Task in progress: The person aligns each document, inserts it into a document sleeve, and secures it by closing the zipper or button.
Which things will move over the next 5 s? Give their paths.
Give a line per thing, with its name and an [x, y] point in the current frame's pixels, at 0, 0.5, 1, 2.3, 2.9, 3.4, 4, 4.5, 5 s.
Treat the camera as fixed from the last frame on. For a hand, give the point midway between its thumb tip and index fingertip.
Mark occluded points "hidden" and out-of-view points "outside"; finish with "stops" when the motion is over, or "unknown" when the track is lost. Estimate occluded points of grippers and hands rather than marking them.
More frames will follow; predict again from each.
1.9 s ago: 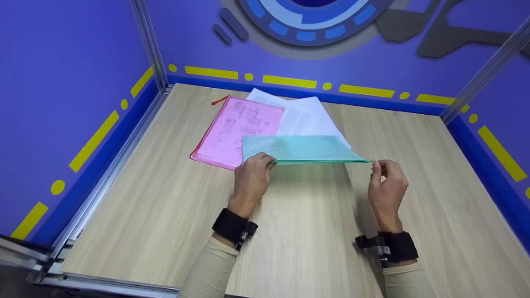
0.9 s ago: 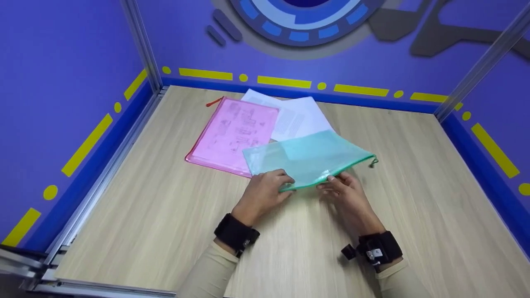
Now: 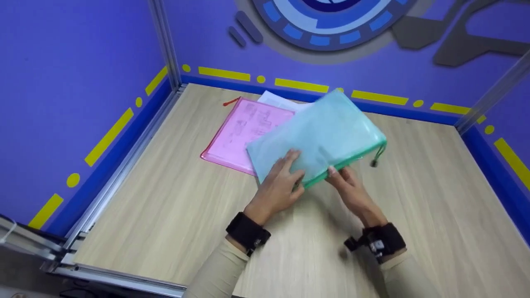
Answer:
green mesh zipper pouch: [316, 139] [266, 140] [254, 138] [253, 156] stops
white printed paper document: [282, 103] [314, 131] [323, 145] [350, 175] [356, 172] [351, 167] [400, 141] [372, 166] [357, 165]
white printed paper document: [330, 126] [329, 130] [326, 135] [352, 164] stops
left hand: [303, 185] [270, 153] [267, 151] [279, 173] [278, 173] [278, 168] stops
right hand: [328, 163] [297, 151] [320, 166] [343, 201] [351, 190] [367, 179] [409, 172] [393, 179] [378, 179]

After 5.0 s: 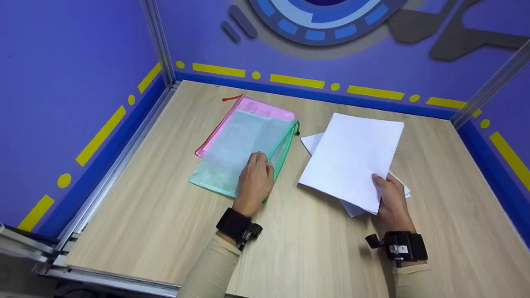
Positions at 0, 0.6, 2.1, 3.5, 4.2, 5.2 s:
green mesh zipper pouch: [245, 153] [244, 154] [251, 166] stops
white printed paper document: [354, 161] [328, 170] [321, 172] [308, 173] [303, 173] [288, 169]
left hand: [272, 165] [270, 160] [285, 181] [289, 183] stops
right hand: [375, 174] [355, 179] [347, 182] [333, 183] [328, 184] [313, 180]

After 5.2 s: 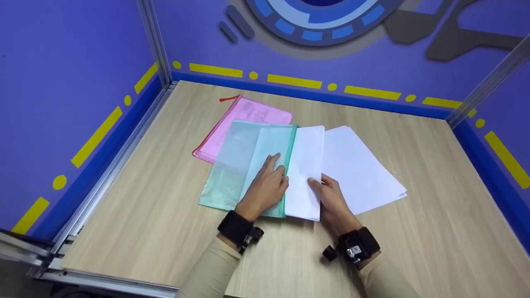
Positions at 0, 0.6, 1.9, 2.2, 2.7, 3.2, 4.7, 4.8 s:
white printed paper document: [286, 170] [279, 169] [270, 172] [263, 170] [255, 167] [256, 165] [252, 162] [252, 162]
white printed paper document: [354, 169] [354, 169] [354, 169] [354, 169] [354, 169] [354, 169] [366, 172] [365, 172]
right hand: [311, 180] [304, 176] [296, 178] [292, 177] [283, 180] [290, 172] [360, 187] [359, 189]

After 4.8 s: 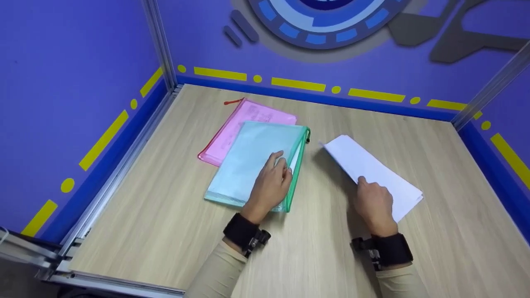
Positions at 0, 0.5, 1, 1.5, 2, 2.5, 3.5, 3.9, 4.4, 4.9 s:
green mesh zipper pouch: [258, 165] [256, 163] [256, 163] [256, 163] [255, 163] [253, 162] [248, 162] [251, 164] [255, 165] [261, 169]
white printed paper document: [373, 175] [368, 156] [405, 147] [388, 149] [362, 154] [333, 167] [321, 174] [318, 175] [317, 177] [309, 178]
left hand: [291, 175] [288, 173] [289, 174] [288, 173] [287, 173] [286, 171] [285, 172] [287, 176] [291, 179] [295, 185]
right hand: [365, 192] [381, 174] [411, 170] [399, 171] [376, 173] [350, 181] [344, 186] [342, 188] [340, 188] [335, 189]

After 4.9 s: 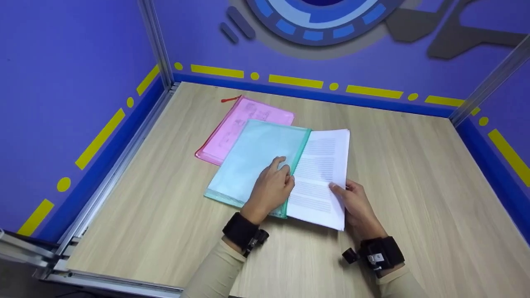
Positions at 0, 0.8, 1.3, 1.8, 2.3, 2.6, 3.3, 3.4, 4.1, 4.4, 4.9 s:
green mesh zipper pouch: [258, 166] [266, 174] [266, 175] [272, 178] [280, 184] [280, 182] [278, 181] [279, 181] [359, 142] [337, 141] [313, 155]
white printed paper document: [258, 166] [266, 174] [266, 175] hidden hidden hidden hidden hidden hidden hidden hidden
white printed paper document: [306, 175] [291, 177] [284, 178] [279, 178] [281, 184] [280, 182] [278, 181] [279, 181] [359, 142] [337, 141] [313, 155]
left hand: [292, 182] [302, 191] [305, 192] [312, 193] [319, 200] [318, 196] [317, 194] [318, 195] [311, 178] unknown
right hand: [333, 186] [318, 186] [311, 186] [311, 185] [311, 192] [319, 181] [333, 173] [332, 173] [368, 166] [350, 168] [316, 185]

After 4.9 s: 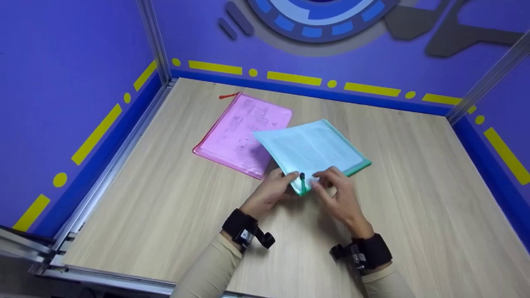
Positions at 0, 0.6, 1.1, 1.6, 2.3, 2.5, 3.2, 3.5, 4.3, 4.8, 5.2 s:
right hand: [314, 182] [307, 190] [314, 189] [318, 188] [325, 184] [325, 184] [326, 184] [326, 184] [328, 183] [332, 182] [333, 181]

